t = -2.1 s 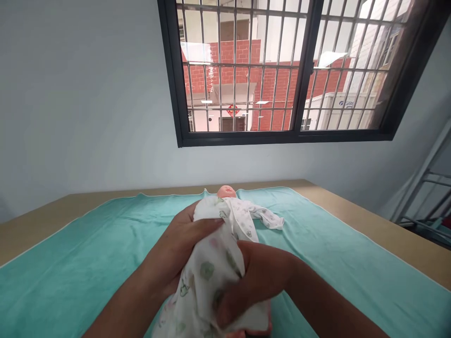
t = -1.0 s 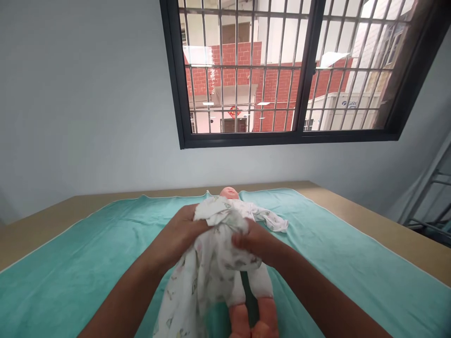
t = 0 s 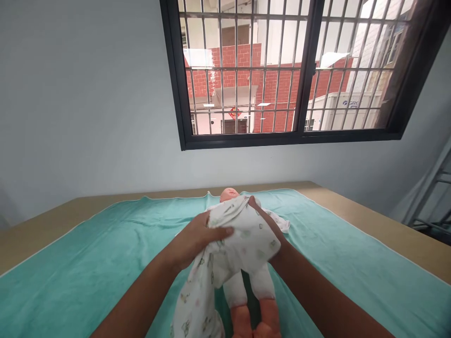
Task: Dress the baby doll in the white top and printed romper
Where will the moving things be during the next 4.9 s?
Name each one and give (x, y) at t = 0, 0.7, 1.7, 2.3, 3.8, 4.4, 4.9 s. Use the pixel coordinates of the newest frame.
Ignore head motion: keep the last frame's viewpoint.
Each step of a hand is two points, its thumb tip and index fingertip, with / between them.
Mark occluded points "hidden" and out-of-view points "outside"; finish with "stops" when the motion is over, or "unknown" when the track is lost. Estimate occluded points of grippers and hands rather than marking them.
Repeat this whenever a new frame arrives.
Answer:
white printed romper pants: (225, 252) (266, 309) (267, 300) (274, 311) (237, 280) (234, 277) (229, 289)
left hand: (229, 230)/(235, 212) outside/(277, 265) (266, 312)/(262, 295) outside/(280, 301) (236, 253)/(235, 254) (218, 240)/(219, 247) (222, 243)/(224, 250)
right hand: (251, 203)/(227, 211) (299, 334)/(255, 295) (276, 309)/(266, 297) (293, 332)/(266, 299) (272, 273)/(273, 269) (272, 260)/(269, 254) (226, 267)/(229, 259)

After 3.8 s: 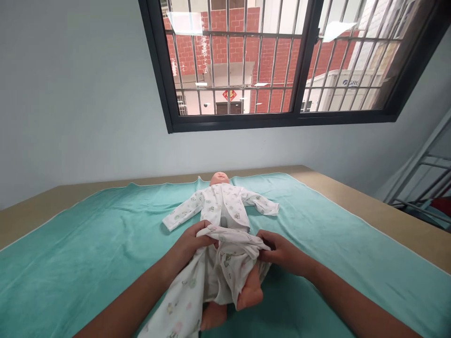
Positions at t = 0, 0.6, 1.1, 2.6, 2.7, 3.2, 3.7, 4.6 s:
white printed romper pants: (220, 263) (220, 258) (215, 269) (226, 266) (224, 267) (231, 263) stops
left hand: (219, 238)/(218, 238) (202, 224)/(203, 231) (206, 228)/(210, 234) (211, 231)/(221, 232) (206, 226)/(218, 226) (218, 239)/(224, 230) (211, 229)/(222, 228) (215, 237)/(224, 231)
right hand: (256, 254)/(258, 250) (259, 241)/(256, 236) (210, 251)/(214, 242) (213, 227)/(211, 233) (213, 245)/(212, 243) (218, 233)/(213, 230) (217, 229)/(212, 229) (215, 239)/(211, 237)

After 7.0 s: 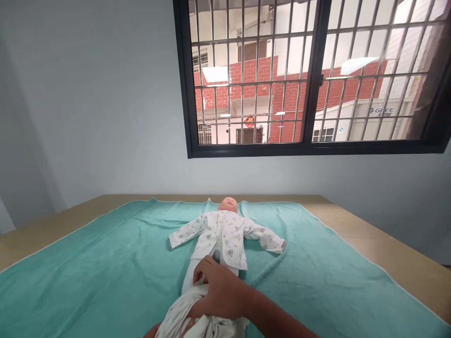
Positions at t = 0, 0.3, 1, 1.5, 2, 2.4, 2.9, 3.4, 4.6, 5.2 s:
white printed romper pants: (194, 317) (196, 311) (203, 292) (203, 292) (203, 292) (201, 308) (208, 295) (212, 283) (211, 271) (213, 275)
baby doll: (219, 246) (216, 247) (213, 232) stops
white long-sleeved baby top: (223, 234) (223, 234) (217, 230) (216, 226) (198, 219) stops
right hand: (189, 320)/(195, 282) (206, 324)/(190, 285) (216, 247)/(216, 248) (255, 231)/(253, 235) (250, 236)/(250, 239) (213, 299)/(215, 294) (223, 262)/(227, 254) (229, 247)/(228, 248) (221, 231)/(228, 241) (239, 250)/(241, 249)

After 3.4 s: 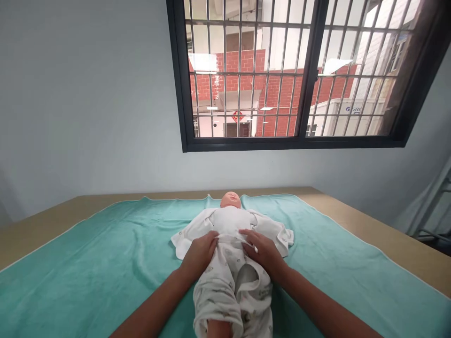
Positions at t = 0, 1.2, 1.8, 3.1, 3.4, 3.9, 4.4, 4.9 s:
white printed romper pants: (233, 282) (233, 271) (234, 274) (233, 269) (232, 259) (233, 256) (236, 256) (241, 259)
left hand: (217, 237)/(221, 237) (227, 227)/(228, 230) (220, 231)/(214, 240) (214, 223)/(212, 227) (215, 223)/(215, 224) (213, 240)/(215, 234) (219, 232)/(214, 234) (218, 239)/(215, 234)
right hand: (246, 243)/(244, 244) (237, 228)/(245, 237) (257, 245)/(257, 244) (252, 225)/(249, 223) (249, 221)/(249, 224) (250, 231)/(251, 233) (254, 233)/(257, 231) (252, 233)/(257, 231)

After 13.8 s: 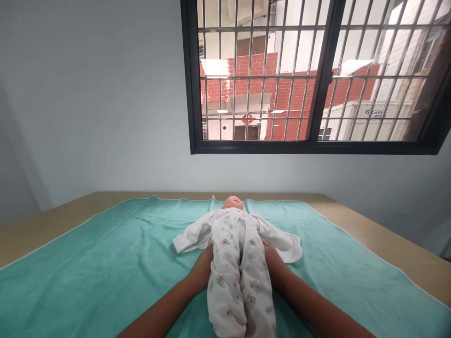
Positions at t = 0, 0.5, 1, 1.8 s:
right hand: (251, 262)/(245, 258) (254, 275)/(246, 266) (250, 273)/(244, 272) (261, 272)/(261, 279)

